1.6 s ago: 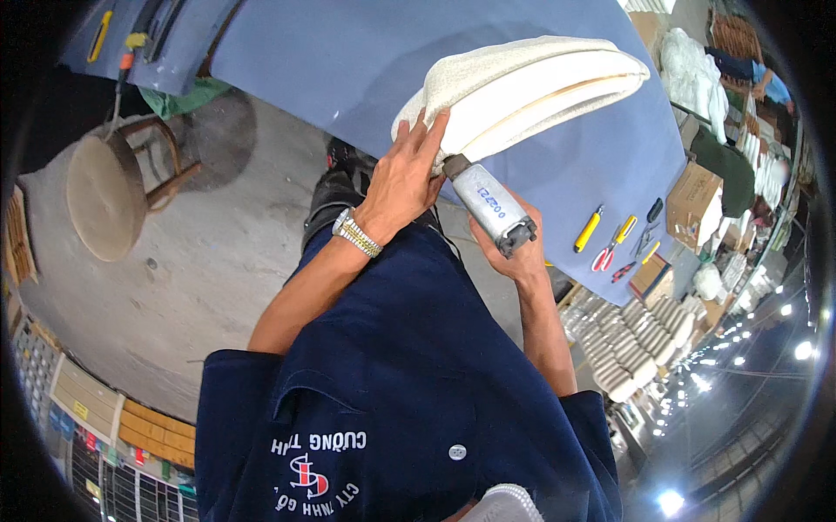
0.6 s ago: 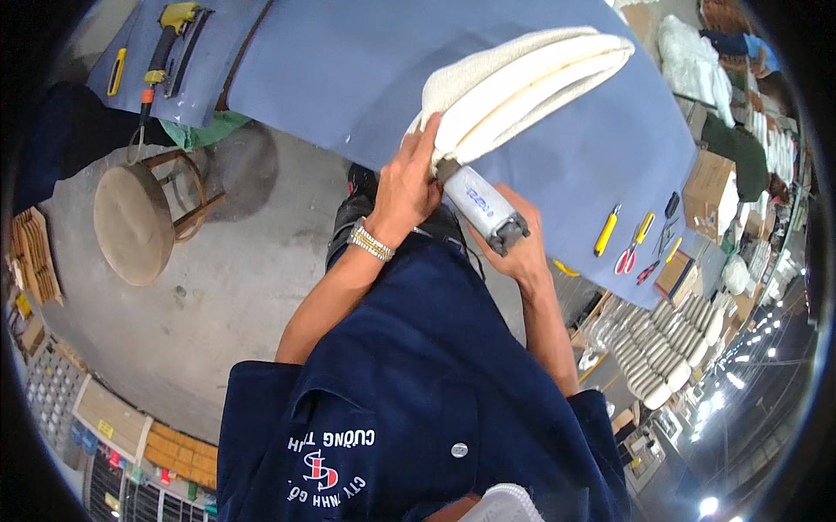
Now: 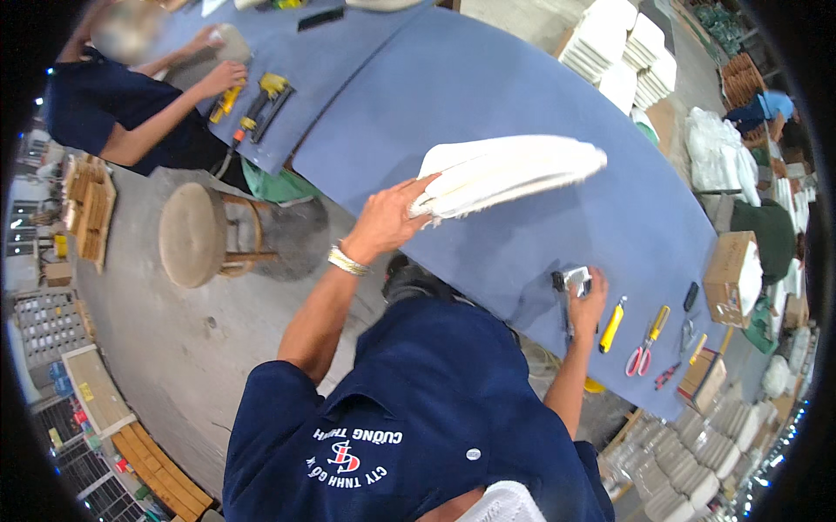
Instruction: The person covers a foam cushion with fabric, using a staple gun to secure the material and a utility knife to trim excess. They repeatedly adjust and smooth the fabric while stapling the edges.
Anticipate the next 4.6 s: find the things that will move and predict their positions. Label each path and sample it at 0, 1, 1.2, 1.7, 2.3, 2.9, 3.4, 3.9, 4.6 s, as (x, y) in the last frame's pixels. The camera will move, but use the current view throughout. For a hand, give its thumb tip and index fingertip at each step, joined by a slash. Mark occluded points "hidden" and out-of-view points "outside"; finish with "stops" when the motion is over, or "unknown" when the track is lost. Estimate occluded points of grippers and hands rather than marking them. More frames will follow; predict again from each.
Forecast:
foam cushion with cream fabric cover: (507, 174) (533, 210) (555, 226) (565, 220) (559, 219) (560, 224) (559, 225) (556, 221) (544, 217)
silver pneumatic staple gun: (575, 287) (579, 305) stops
yellow utility knife: (611, 326) (611, 326) (611, 326) (611, 326) (616, 216) (603, 203) (603, 207) (594, 205) (621, 290)
left hand: (430, 217)/(438, 171) (539, 178)/(537, 196) (558, 183)/(544, 178) (601, 162)/(598, 147) (597, 152)/(593, 152) (598, 154)/(593, 152) (598, 154)/(592, 154) (594, 141)/(592, 143) (577, 193)/(597, 144)
right hand: (572, 288)/(592, 267) (548, 230)/(533, 238) (554, 252)/(554, 249) (603, 302)/(620, 298) (620, 195)/(611, 199) (605, 178)/(600, 184) (603, 179)/(599, 186) (595, 183)/(593, 186) (623, 271)/(616, 276)

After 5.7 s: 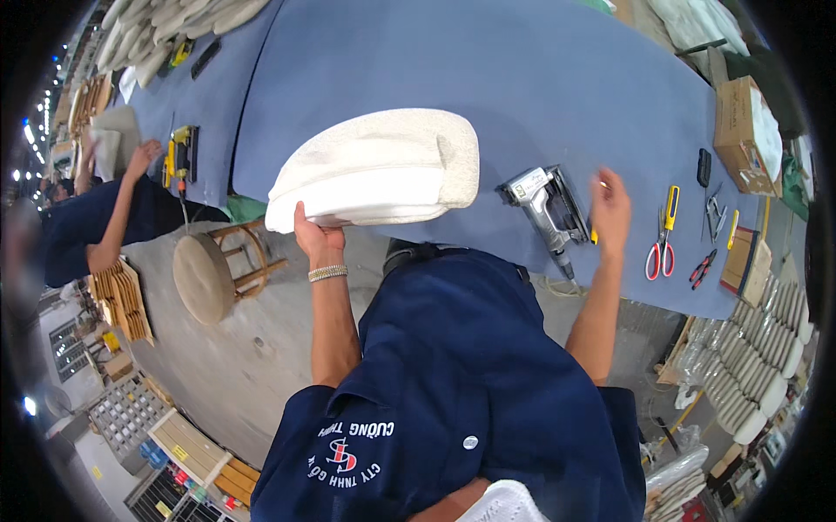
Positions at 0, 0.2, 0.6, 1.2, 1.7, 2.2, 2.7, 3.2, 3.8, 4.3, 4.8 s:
foam cushion with cream fabric cover: (379, 170) (383, 183) (377, 172) (375, 169) (385, 179) (405, 203) (387, 194) (388, 214) (412, 123) (413, 124) (429, 125)
left hand: (296, 194)/(304, 185) (313, 198)/(318, 190) (300, 178)/(311, 171) (314, 180)/(325, 178) (317, 195)/(333, 192) (300, 240)/(316, 236) (287, 230)/(295, 225) (295, 273)/(298, 252) (367, 210)/(341, 187) (361, 190)/(347, 159) (379, 200)/(357, 148)
right hand: (596, 186)/(605, 175) (519, 159)/(513, 135) (480, 163)/(487, 161) (465, 172)/(477, 172) (465, 184)/(476, 202) (509, 348)/(489, 321) (447, 507)/outside (514, 119)/(512, 128) (481, 105)/(506, 96) (453, 144)/(452, 160) (456, 155)/(456, 168)

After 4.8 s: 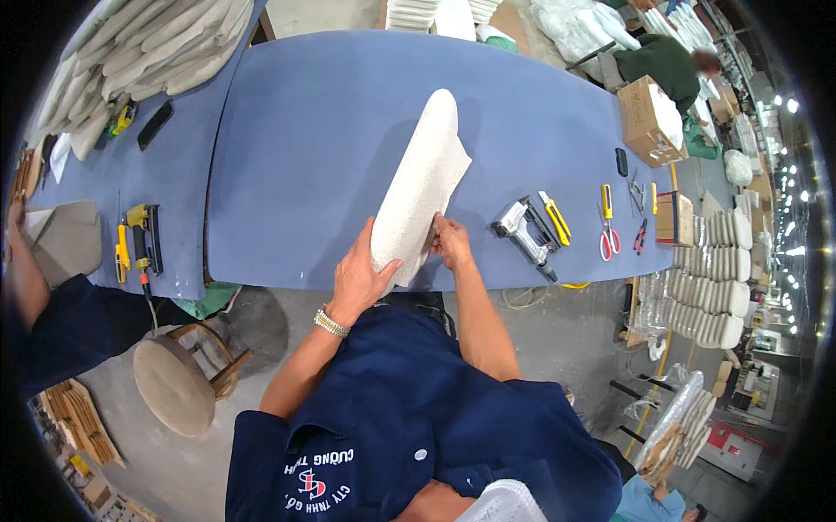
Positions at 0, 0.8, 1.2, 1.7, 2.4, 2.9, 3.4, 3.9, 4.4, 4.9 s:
foam cushion with cream fabric cover: (421, 189) (423, 194) (406, 206) (423, 188) (424, 193) (410, 203) (418, 189) (378, 196) (381, 191) (387, 210)
left hand: (400, 264)/(369, 218) (427, 220)/(400, 168) (455, 119)/(426, 84) (397, 259)/(372, 203) (398, 269)/(370, 219) (446, 119)/(432, 87) (387, 266)/(359, 221) (328, 242)/(337, 241) (327, 240)/(357, 235) (372, 277)/(341, 257)
right hand: (438, 212)/(437, 224) (457, 161)/(455, 179) (452, 162)/(448, 176) (458, 156)/(458, 166) (439, 221)/(432, 225) (431, 219)/(426, 225) (438, 214)/(435, 217) (404, 244)/(406, 248) (373, 216)/(388, 234) (354, 237)/(382, 252)

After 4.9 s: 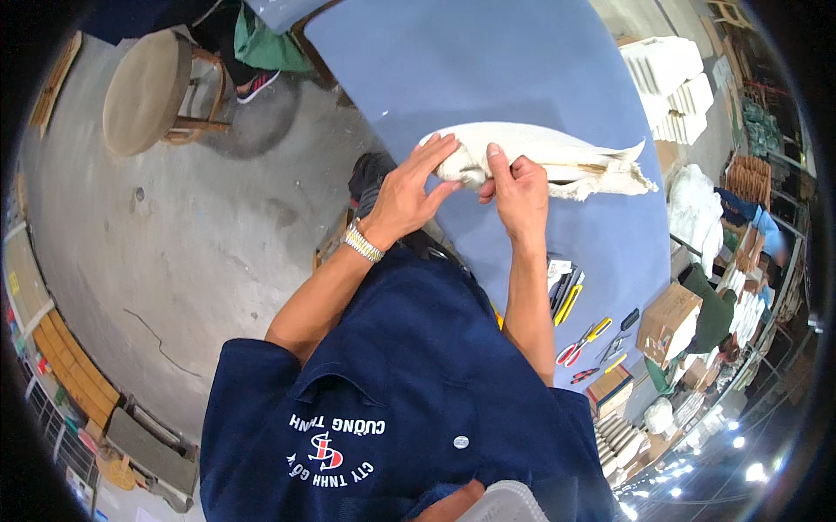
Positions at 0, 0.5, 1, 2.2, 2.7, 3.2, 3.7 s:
foam cushion with cream fabric cover: (538, 159) (531, 158) (559, 139) (549, 154) (547, 159) (548, 162) (550, 173)
left hand: (456, 184)/(457, 140) (474, 185)/(468, 132) (495, 181)/(489, 141) (481, 195)/(488, 159) (487, 202)/(471, 147) (479, 198)/(470, 150) (480, 211)/(472, 162)
right hand: (491, 142)/(488, 178) (492, 161)/(497, 197) (520, 147)/(509, 168) (493, 182)/(490, 199) (481, 195)/(480, 211) (482, 202)/(474, 209) (534, 282)/(565, 267)

